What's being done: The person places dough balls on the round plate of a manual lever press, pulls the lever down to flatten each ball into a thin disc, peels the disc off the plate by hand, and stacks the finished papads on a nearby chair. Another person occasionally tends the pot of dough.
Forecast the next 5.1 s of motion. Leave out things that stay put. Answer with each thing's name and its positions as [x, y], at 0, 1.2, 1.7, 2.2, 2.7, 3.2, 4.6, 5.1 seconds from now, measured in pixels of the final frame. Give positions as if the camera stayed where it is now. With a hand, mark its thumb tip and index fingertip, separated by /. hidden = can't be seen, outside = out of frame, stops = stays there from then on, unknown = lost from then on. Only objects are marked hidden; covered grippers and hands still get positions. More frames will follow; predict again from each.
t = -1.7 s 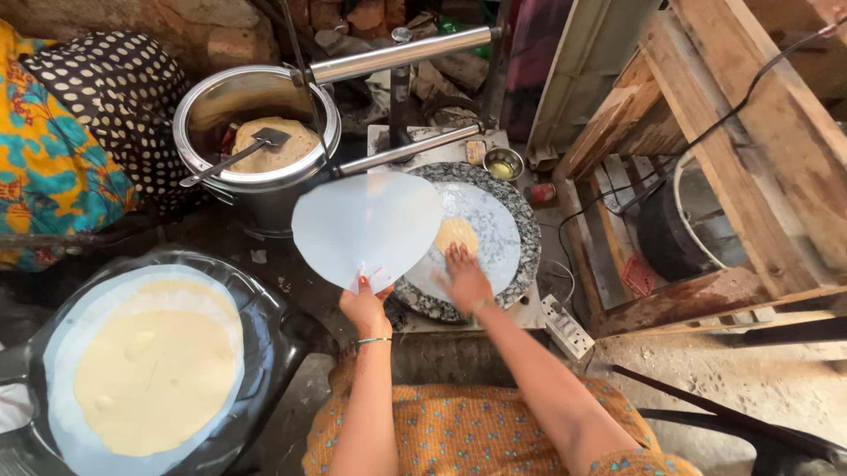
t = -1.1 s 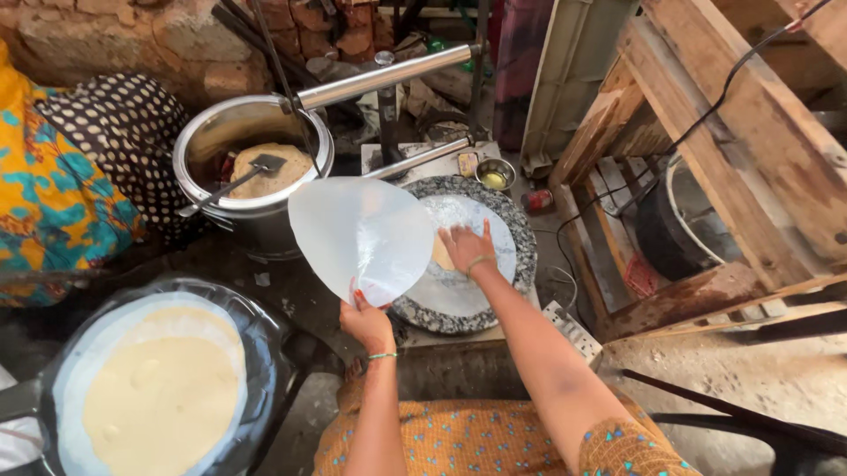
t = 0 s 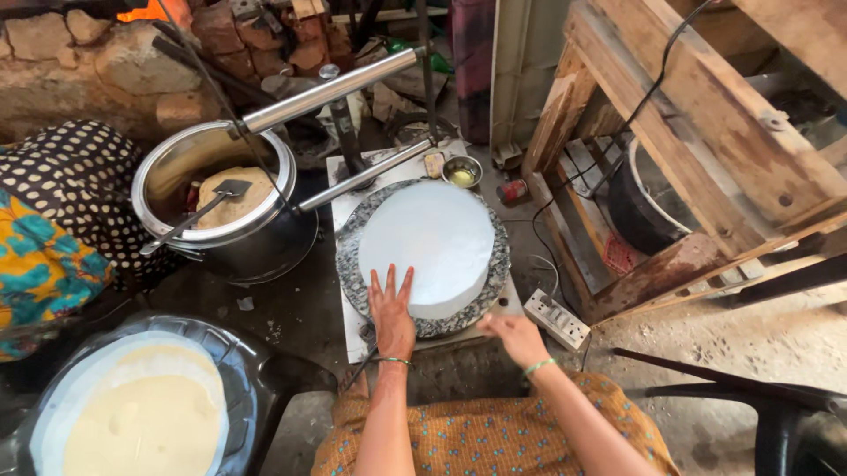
steel roller press frame: [344, 130] [344, 130] [344, 130] [351, 109] [379, 131] [414, 239] stops
long dark brown stick: [701, 372] [701, 372] [701, 372] [701, 372] [701, 372] [701, 372] [626, 338] [631, 353]
left hand: [394, 309]/[408, 268] [456, 285]/[430, 238] [427, 195]/[394, 158] outside outside [507, 399]/[470, 389] [487, 412]/[470, 398] [502, 409]/[477, 392]
right hand: [489, 313]/[482, 321] [489, 293]/[487, 294] [460, 310]/[459, 310] [468, 303]/[463, 305] [505, 281]/[498, 280] [648, 300]/[653, 302] [623, 336]/[627, 332] [637, 351]/[639, 354]

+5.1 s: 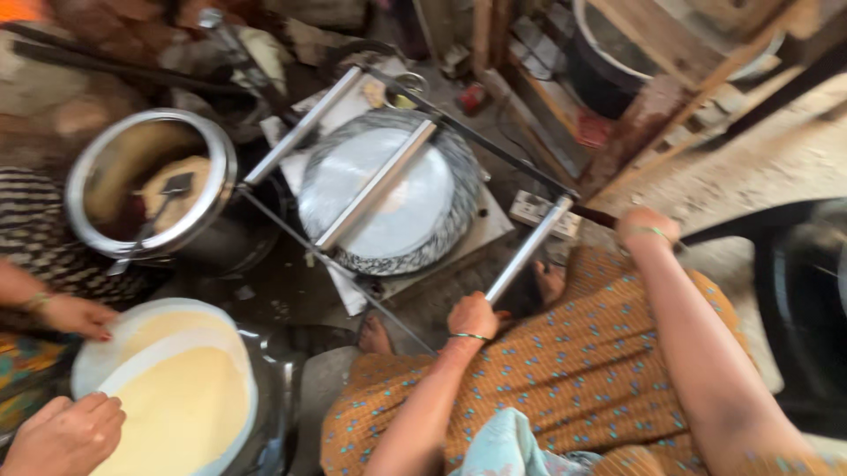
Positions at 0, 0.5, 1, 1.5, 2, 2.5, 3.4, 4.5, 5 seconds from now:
long dark brown stick: [622, 225] [618, 224] [614, 220] [611, 226] [597, 226] [683, 225] [681, 217] [660, 218] [660, 218]
left hand: [509, 314]/[483, 306] [508, 304]/[479, 313] [505, 304]/[477, 315] [503, 303]/[473, 315] [506, 302]/[476, 313] [510, 301]/[482, 313] [512, 297]/[486, 309] unknown
right hand: [627, 221]/[631, 223] [624, 224]/[627, 219] [633, 223]/[637, 221] [622, 230]/[627, 225] [602, 227]/[607, 222] [706, 228]/[711, 225] [704, 208]/[711, 209] [447, 200]/[452, 188] [452, 202]/[464, 196]

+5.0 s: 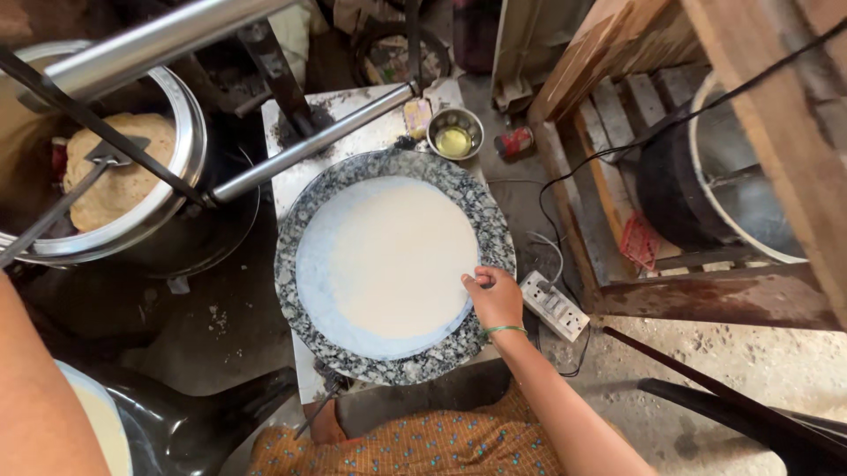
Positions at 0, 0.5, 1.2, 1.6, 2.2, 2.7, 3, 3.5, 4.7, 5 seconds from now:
translucent round plastic sheet: [386, 267] [387, 266] [364, 258] [207, 347] [244, 389] [255, 365] [277, 338] [399, 298] [392, 252] [402, 257]
translucent round plastic sheet: hidden hidden [404, 269] [404, 269] [396, 260] [402, 257] [417, 238] [406, 159] outside outside
piece of pale dough: [401, 260] [401, 260] [401, 260] [401, 260] [407, 248] [411, 248] [423, 231] [423, 161] outside outside
right hand: [465, 279]/[479, 272] [450, 278]/[461, 268] [472, 257]/[488, 243] [474, 246]/[496, 227] [441, 269]/[456, 245] [397, 332]/[397, 281] [420, 278]/[420, 258] [436, 150]/[429, 144] [488, 267]/[489, 261] [480, 278]/[485, 276]

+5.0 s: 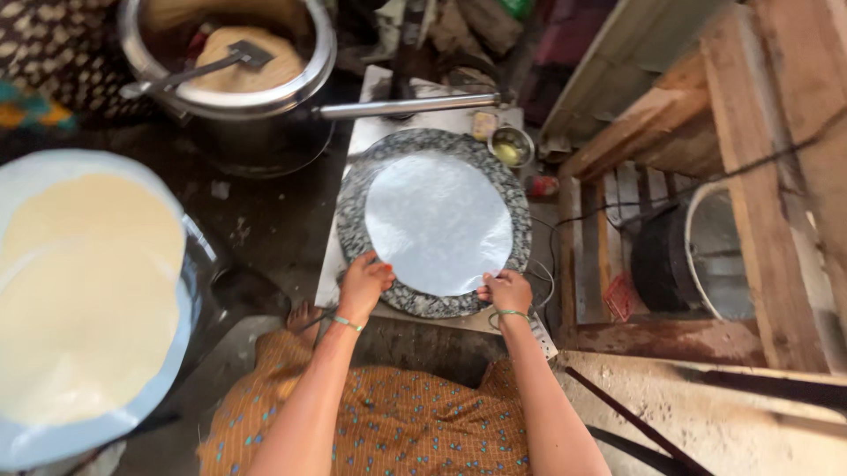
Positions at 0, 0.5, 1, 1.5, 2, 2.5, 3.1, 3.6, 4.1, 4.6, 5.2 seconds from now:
left hand: [389, 262]/[382, 246] [353, 267]/[349, 257] [353, 269]/[347, 257] [357, 262]/[352, 251] [370, 252]/[366, 242] [369, 242]/[376, 234] [425, 314]/[427, 340] [429, 293]/[432, 285] [505, 415]/[511, 409] outside outside
right hand: [486, 273]/[489, 274] [513, 260]/[516, 260] [486, 146]/[494, 160] [443, 237]/[439, 207] [405, 207]/[418, 178] [548, 284]/[554, 274] outside outside outside outside outside

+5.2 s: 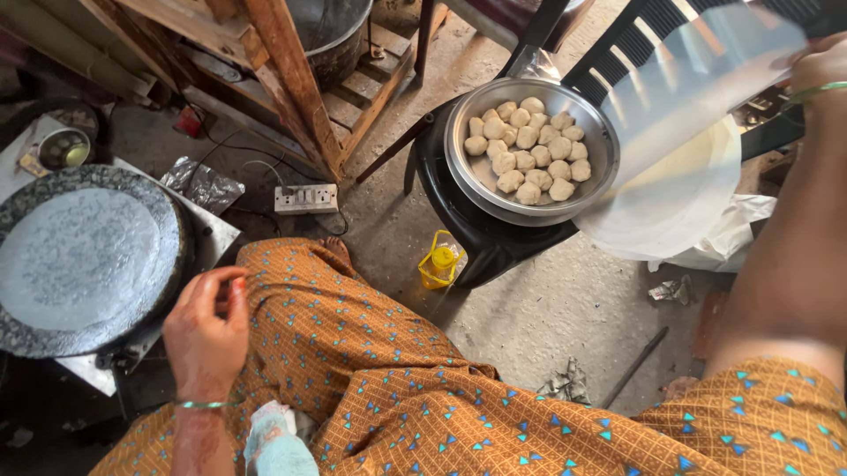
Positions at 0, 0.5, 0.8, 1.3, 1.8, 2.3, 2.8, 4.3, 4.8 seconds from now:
translucent round plastic sheet: [695, 86] [410, 83] [347, 88] [305, 223] [251, 238] outside outside [19, 362] [15, 359]
piece of pale dough: hidden hidden hidden hidden hidden [501, 131] [473, 91] [111, 249] [130, 233]
left hand: [241, 280]/[240, 272] [429, 245]/[370, 163] [298, 243]/[306, 180] [286, 234]/[285, 205] [179, 224]/[180, 198] outside outside [46, 395]/[29, 397] [41, 392]/[24, 395]
right hand: [781, 50]/[770, 54] [522, 60]/[508, 53] [427, 58]/[390, 57] [306, 202]/[284, 133] [409, 160]/[410, 160] [502, 140]/[495, 118] [489, 78]/[474, 76] [111, 249]/[83, 224] [98, 232]/[109, 217]

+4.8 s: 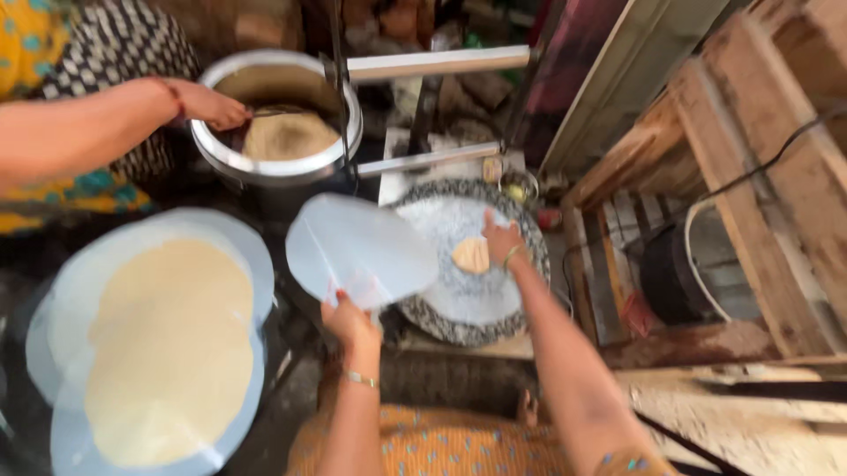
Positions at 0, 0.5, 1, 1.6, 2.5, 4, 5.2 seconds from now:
translucent round plastic sheet: [360, 251] [353, 248] [358, 249] [353, 249] [356, 247] [461, 255] [451, 262]
left hand: [342, 285]/[331, 271] [335, 283]/[326, 268] [339, 284]/[331, 270] [335, 282]/[325, 267] [338, 273]/[330, 257] [462, 321]/[463, 284] [478, 147]/[469, 101]
right hand: [466, 237]/[473, 230] [438, 241]/[451, 219] [454, 272]/[465, 245] [452, 210]/[455, 216] [448, 226]/[457, 211] [505, 314]/[503, 313] [504, 311]/[497, 312]

